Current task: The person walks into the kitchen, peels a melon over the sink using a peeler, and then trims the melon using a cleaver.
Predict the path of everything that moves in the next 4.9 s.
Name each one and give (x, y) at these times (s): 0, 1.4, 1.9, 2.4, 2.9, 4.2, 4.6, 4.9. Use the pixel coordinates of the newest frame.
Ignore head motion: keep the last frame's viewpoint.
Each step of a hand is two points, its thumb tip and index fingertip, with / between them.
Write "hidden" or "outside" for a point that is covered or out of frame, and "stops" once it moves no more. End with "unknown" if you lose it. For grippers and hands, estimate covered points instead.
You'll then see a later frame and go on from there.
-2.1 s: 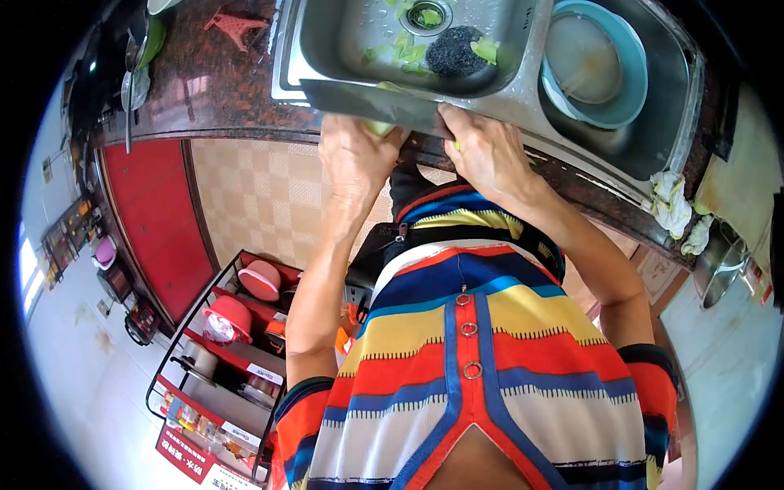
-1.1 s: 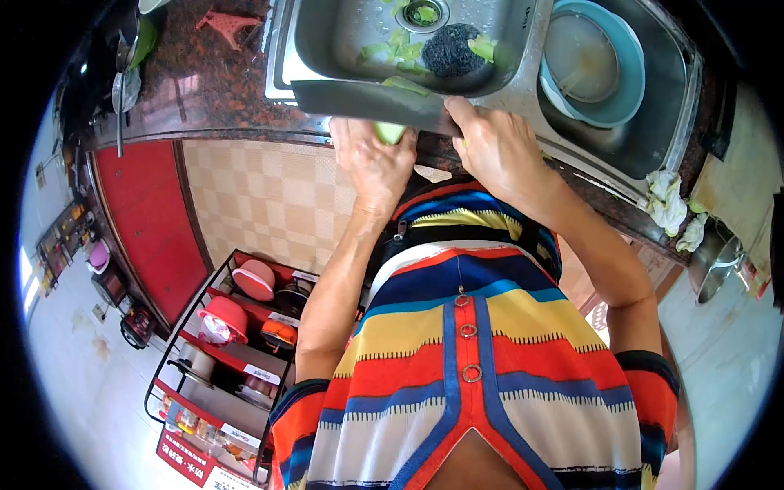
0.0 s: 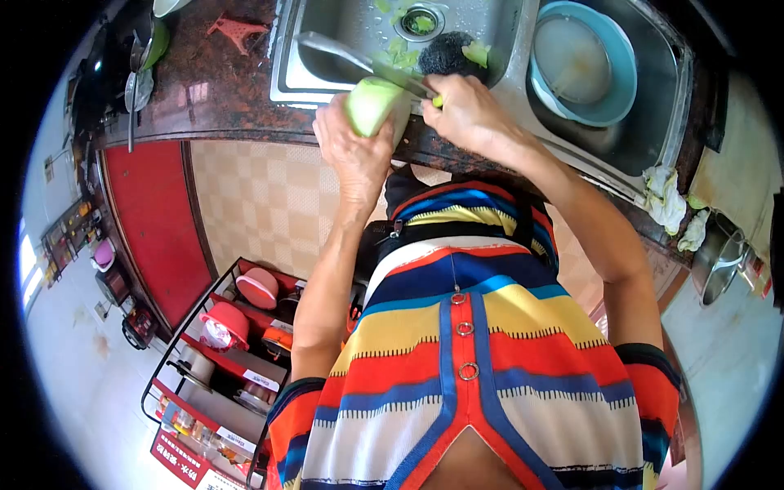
pale green melon piece: (376, 107) (369, 115) (359, 140) (358, 138) (362, 123) (363, 116) (354, 129) (354, 111)
steel cleaver with green handle: (377, 69) (407, 87) (361, 125) (355, 116) (361, 95) (379, 57) (395, 94) (347, 140)
left hand: (386, 116)/(353, 96) (380, 126)/(343, 105) (376, 137)/(332, 117) (378, 134)/(336, 114) (380, 126)/(339, 108) (377, 124)/(331, 111) (370, 144)/(322, 132) (364, 143)/(343, 127)
right hand: (424, 102)/(428, 95) (449, 100)/(449, 98) (436, 147)/(429, 118) (433, 136)/(419, 105) (430, 116)/(427, 99) (418, 100)/(425, 93) (432, 114)/(435, 106) (419, 151)/(412, 126)

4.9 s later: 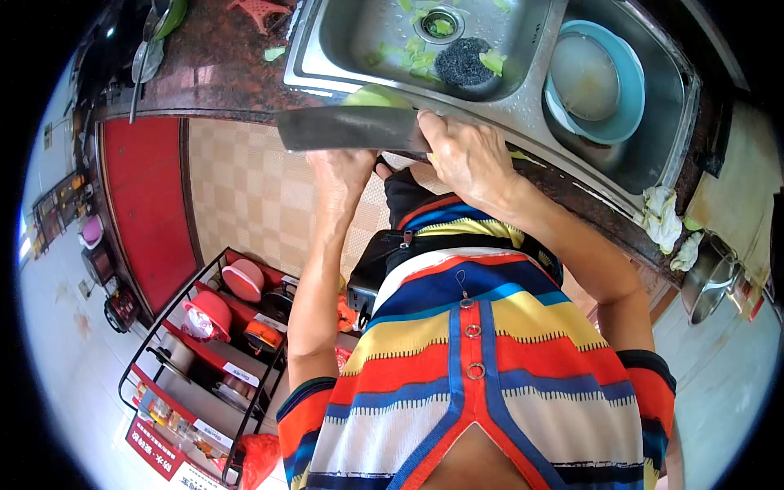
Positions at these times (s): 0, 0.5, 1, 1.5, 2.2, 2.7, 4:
pale green melon piece: (374, 100) (369, 100) (379, 88) (447, 69) (438, 44) (439, 68) (426, 79)
steel cleaver with green handle: (364, 129) (349, 135) (355, 124) (486, 38) (418, 78) (430, 66) (452, 31)
left hand: (380, 134)/(360, 115) (364, 122)/(345, 105) (374, 109)/(358, 88) (455, 82)/(406, 39) (420, 65)/(398, 33) (431, 70)/(410, 38) (427, 86)/(387, 39)
right hand: (436, 149)/(431, 123) (424, 134)/(413, 104) (428, 128)/(422, 97) (522, 65)/(518, 56) (510, 115)/(505, 71) (514, 83)/(515, 68) (535, 92)/(534, 62)

